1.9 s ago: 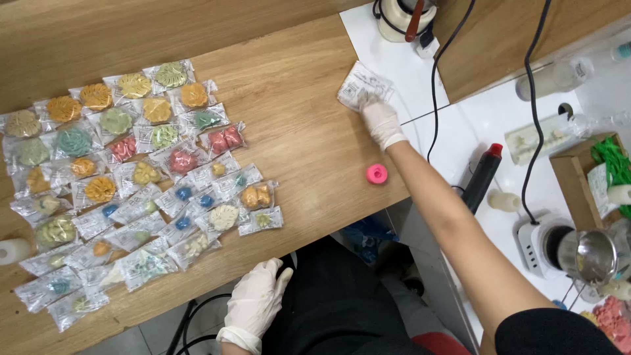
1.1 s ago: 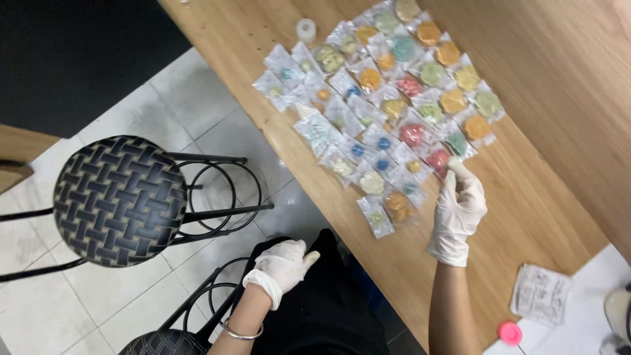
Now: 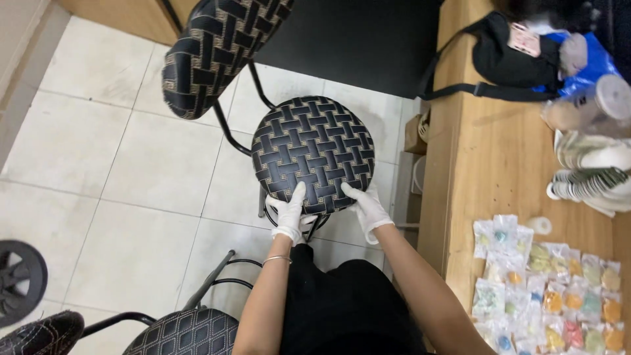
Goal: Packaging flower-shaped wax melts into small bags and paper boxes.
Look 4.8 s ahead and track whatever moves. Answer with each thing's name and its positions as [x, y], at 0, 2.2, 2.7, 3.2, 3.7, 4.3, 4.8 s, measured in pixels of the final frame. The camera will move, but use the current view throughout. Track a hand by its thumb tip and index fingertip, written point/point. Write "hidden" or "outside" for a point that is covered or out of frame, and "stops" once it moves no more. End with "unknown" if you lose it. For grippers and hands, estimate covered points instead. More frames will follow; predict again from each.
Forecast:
left hand: [302, 185]/[269, 192] outside outside outside unknown
right hand: [343, 185]/[353, 174] [148, 34]/[156, 40] outside unknown

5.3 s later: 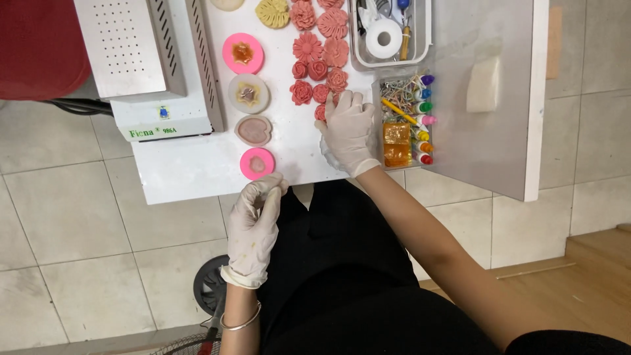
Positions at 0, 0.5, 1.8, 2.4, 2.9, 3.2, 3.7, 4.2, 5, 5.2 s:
small round pink flower wax melt: [321, 112] [305, 142] [284, 164] [290, 170] [286, 184] [283, 179] [303, 169] [291, 176] [268, 183] [273, 183]
small round pink flower wax melt: [321, 94] [321, 94] [316, 120] [297, 149] [301, 149] [305, 144] [311, 132] [293, 144] [264, 151] [266, 152]
small pale salmon flower wax melt: [340, 97] [340, 97] [340, 97] [340, 97] [340, 99] [339, 110] [330, 156] [314, 162] [288, 169] [290, 168]
left hand: [276, 193]/[279, 182] [295, 161]/[273, 134] [246, 155]/[280, 149] [275, 145]/[294, 129] [280, 167]/[295, 130] [277, 166]/[302, 129] [298, 156]/[312, 119] [263, 152]/[288, 124] [229, 160]/[259, 135] [233, 162]/[260, 137]
right hand: [317, 125]/[331, 94] [301, 154]/[310, 123] [309, 133]/[322, 111] [337, 127]/[344, 113] [332, 106]/[348, 100] [330, 130]/[337, 95] [325, 178]/[328, 144] [376, 90]/[380, 75] [291, 97]/[312, 90] [301, 108]/[317, 84]

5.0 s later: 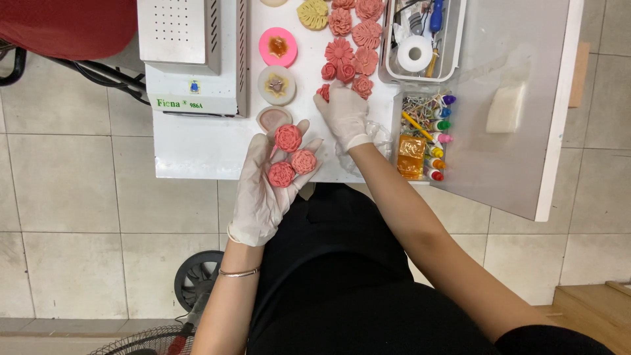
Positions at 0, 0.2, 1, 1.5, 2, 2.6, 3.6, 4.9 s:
small round pink flower wax melt: [281, 175] [285, 174] [78, 257] outside outside outside outside hidden
small round pink flower wax melt: [288, 137] [290, 138] [43, 224] outside outside outside outside outside
small pale salmon flower wax melt: [304, 162] [306, 161] [89, 233] hidden hidden outside outside outside
larger pink rose wax melt: [324, 94] [336, 99] [7, 260] outside outside outside outside outside
left hand: [256, 138]/[287, 120] [259, 141]/[287, 122] [18, 243]/[39, 197] outside outside outside outside outside
right hand: [315, 97]/[336, 94] [326, 106]/[344, 87] [61, 257]/[13, 222] outside outside outside outside outside

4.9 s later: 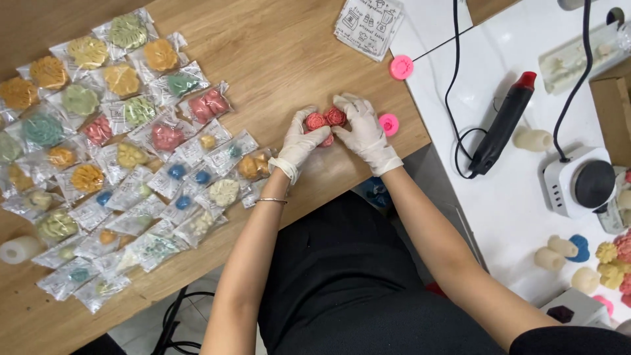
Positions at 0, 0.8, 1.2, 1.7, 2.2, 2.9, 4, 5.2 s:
small pale salmon flower wax melt: [326, 140] [331, 150] [333, 156] [336, 147] stops
small clear printed plastic bag: [368, 25] [368, 25] [368, 25] [368, 25] [368, 25] [366, 21] [321, 115] [248, 268]
left hand: [328, 127]/[318, 109] [309, 128]/[298, 126] [331, 149]/[328, 145] [320, 153]/[313, 140] [323, 147]/[306, 128] [337, 156]/[313, 122] [293, 173]/[237, 135] [244, 261]/[247, 239]
right hand: [335, 131]/[335, 100] [320, 130]/[306, 98] [328, 169]/[326, 143] [335, 162]/[331, 130] [377, 87]/[382, 70] [365, 57]/[367, 38] [342, 149]/[349, 135] [240, 264]/[231, 237]

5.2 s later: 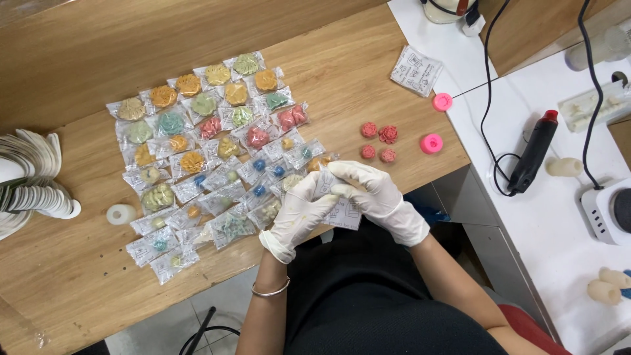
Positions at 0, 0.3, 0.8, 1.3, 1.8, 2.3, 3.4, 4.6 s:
larger pink rose wax melt: [388, 134] [388, 134] [388, 134] [388, 134] [388, 134] [388, 134] [377, 146] [356, 155]
small clear printed plastic bag: [340, 200] [355, 185] [368, 157] [369, 167] [397, 169] [403, 157] [379, 147] [366, 160]
left hand: [338, 194]/[339, 180] [354, 191]/[358, 174] [369, 144]/[365, 129] [363, 155]/[370, 146] [395, 158]/[392, 136] [398, 188]/[389, 122] [377, 164]/[349, 114] [370, 182]/[336, 129]
right hand: [335, 194]/[332, 170] [364, 168]/[358, 159] [385, 126]/[388, 114] [364, 188]/[366, 170] [384, 193]/[381, 180] [428, 151]/[409, 138] [383, 153]/[381, 124] [365, 158]/[358, 138]

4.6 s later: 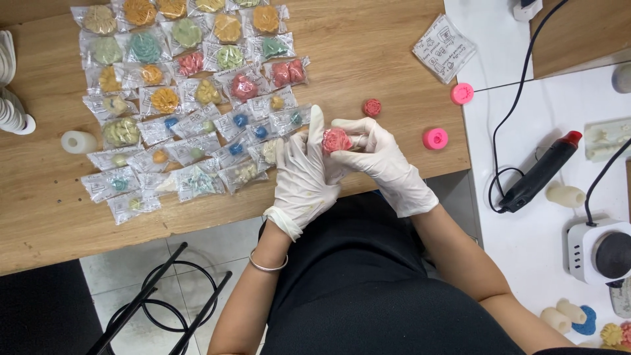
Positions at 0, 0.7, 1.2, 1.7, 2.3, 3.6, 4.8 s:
larger pink rose wax melt: [336, 141] [339, 143] [329, 137] [325, 150] [321, 156] [334, 139] [283, 196]
small clear printed plastic bag: [336, 158] [334, 147] [320, 148] [331, 153] [331, 154] [330, 128] [282, 188]
left hand: [339, 180]/[310, 113] [365, 181]/[302, 103] [315, 148]/[324, 134] [330, 151]/[334, 126] [326, 144]/[328, 113] [280, 132]/[247, 82] [277, 205]/[267, 182]
right hand: [338, 154]/[337, 127] [351, 146]/[353, 125] [344, 140]/[346, 113] [374, 150]/[355, 119] [349, 171]/[348, 121] [354, 110]/[359, 111] [299, 175]/[303, 161]

